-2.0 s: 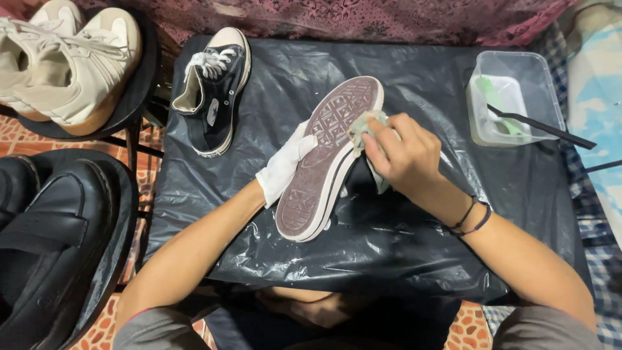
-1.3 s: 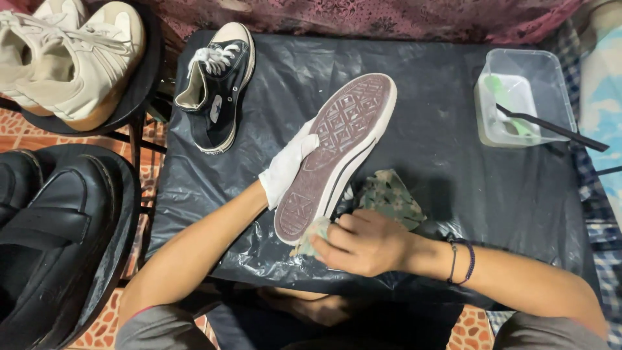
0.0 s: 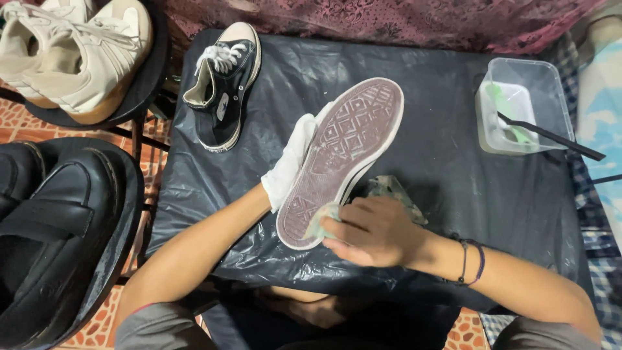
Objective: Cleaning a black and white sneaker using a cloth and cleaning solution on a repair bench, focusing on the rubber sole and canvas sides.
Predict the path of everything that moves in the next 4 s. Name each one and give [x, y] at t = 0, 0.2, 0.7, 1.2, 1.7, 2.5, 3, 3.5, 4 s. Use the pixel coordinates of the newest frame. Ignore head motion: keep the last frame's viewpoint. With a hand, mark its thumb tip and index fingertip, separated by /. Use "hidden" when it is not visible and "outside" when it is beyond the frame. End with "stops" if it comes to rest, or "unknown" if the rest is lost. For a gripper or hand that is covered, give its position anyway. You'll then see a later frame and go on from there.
black and white canvas sneaker: [338, 162] [341, 162] [345, 185] [337, 182] [339, 184] [342, 192] [344, 186] [340, 185] [338, 187]
green floral cloth: [379, 199] [357, 189] [386, 175] [413, 179] [383, 189] [387, 223] [381, 218] [375, 217] [396, 178]
left hand: [331, 132]/[338, 109] [333, 131]/[340, 107] [282, 144]/[290, 127] [287, 159]/[295, 143] [291, 169]/[300, 154] [345, 157]/[356, 139] [349, 165]/[361, 146] [352, 155]/[360, 151] [355, 143]/[356, 151]
right hand: [326, 234]/[318, 217] [342, 205]/[342, 189] [379, 150]/[389, 138] [350, 186]/[359, 178] [366, 163]/[373, 148] [357, 178]/[370, 171] [303, 265]/[303, 254] [296, 275]/[296, 246] [381, 128]/[386, 122]

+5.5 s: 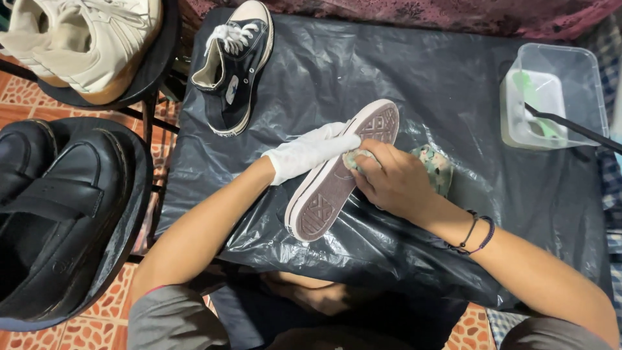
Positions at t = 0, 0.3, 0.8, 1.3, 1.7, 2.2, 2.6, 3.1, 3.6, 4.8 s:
green floral cloth: [428, 167] [426, 168] [430, 168] [432, 173] [426, 177] [431, 176] [378, 183] [380, 184] [423, 186] [414, 187]
right hand: [355, 170]/[357, 158] [355, 174]/[349, 167] [361, 185]/[351, 176] [353, 187]/[345, 177] [342, 186]/[344, 179] [355, 182]/[352, 168] [359, 199]/[368, 163] [361, 193]/[372, 170] [343, 210]/[356, 194] [344, 210]/[338, 192]

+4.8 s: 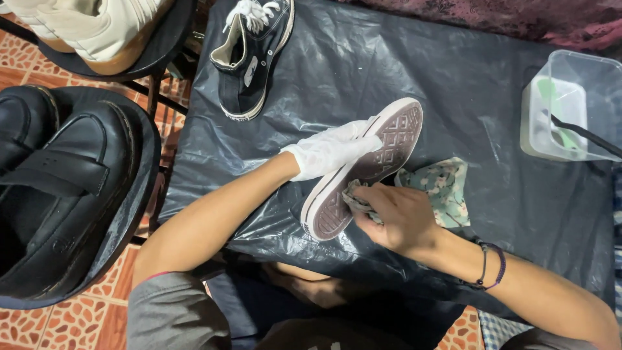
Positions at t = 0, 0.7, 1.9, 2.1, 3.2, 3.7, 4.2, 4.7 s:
green floral cloth: [432, 189] [432, 191] [438, 197] [439, 194] [418, 208] [417, 207] [391, 205] [415, 202]
left hand: [391, 137]/[383, 123] [388, 143]/[377, 121] [395, 145]/[381, 119] [398, 144]/[383, 118] [389, 145]/[379, 119] [380, 148]/[372, 114] [371, 133]/[366, 118] [366, 136]/[368, 125]
right hand: [357, 207]/[353, 188] [352, 215]/[352, 202] [356, 212]/[356, 201] [358, 207]/[352, 204] [372, 210]/[368, 202] [370, 197]/[368, 178] [372, 200]/[372, 183] [443, 190]/[443, 166]

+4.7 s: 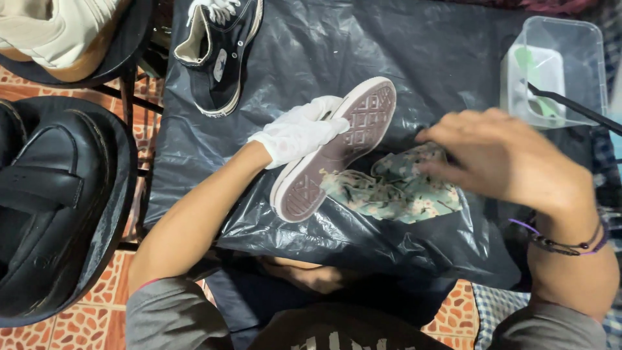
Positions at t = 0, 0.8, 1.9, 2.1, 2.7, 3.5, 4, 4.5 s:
black and white canvas sneaker: [335, 149] [329, 139] [314, 140] [319, 138] [316, 140] [322, 146] [330, 146] [333, 145]
green floral cloth: [398, 185] [411, 177] [396, 177] [405, 176] [406, 198] stops
left hand: [343, 123]/[346, 111] [342, 119]/[339, 100] [333, 117]/[329, 97] [335, 114]/[330, 99] [327, 114]/[328, 100] [334, 115]/[334, 111] [339, 119]/[337, 107] [342, 120]/[340, 107]
right hand: [425, 171]/[424, 147] [465, 154]/[471, 145] [355, 245]/[346, 188] [347, 211]/[350, 195] [334, 186]/[329, 169] [325, 179]/[326, 171] [326, 187]/[328, 175] [326, 189]/[324, 185]

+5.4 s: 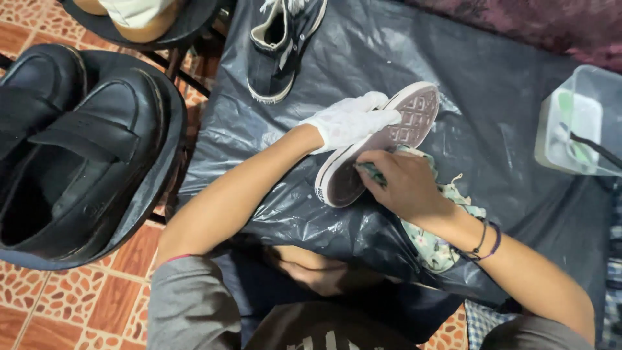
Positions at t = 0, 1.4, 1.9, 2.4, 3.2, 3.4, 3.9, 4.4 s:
green floral cloth: [428, 228] [428, 223] [431, 217] [421, 244] [419, 241] [419, 244] [427, 246] [435, 251]
left hand: [402, 112]/[386, 113] [358, 212]/[345, 138] stops
right hand: [360, 173]/[361, 159] [360, 168]/[374, 168] [351, 162]/[368, 168] [355, 169]/[375, 173] [361, 172]/[376, 167] [358, 175]/[375, 169] [364, 183]/[380, 178] [373, 187]/[385, 181]

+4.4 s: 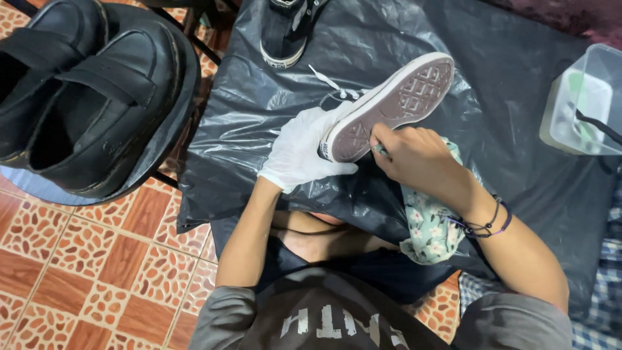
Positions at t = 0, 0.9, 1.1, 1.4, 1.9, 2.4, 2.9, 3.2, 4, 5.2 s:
green floral cloth: [431, 214] [420, 210] [413, 206] stops
right hand: [374, 152]/[386, 147] [365, 140]/[379, 138] [361, 133]/[366, 130] [357, 136]/[357, 137] [358, 130]/[360, 131] [357, 142]/[368, 141] [359, 135]/[365, 136] [357, 140]/[365, 141] [357, 142]/[365, 140] [359, 144]/[365, 145]

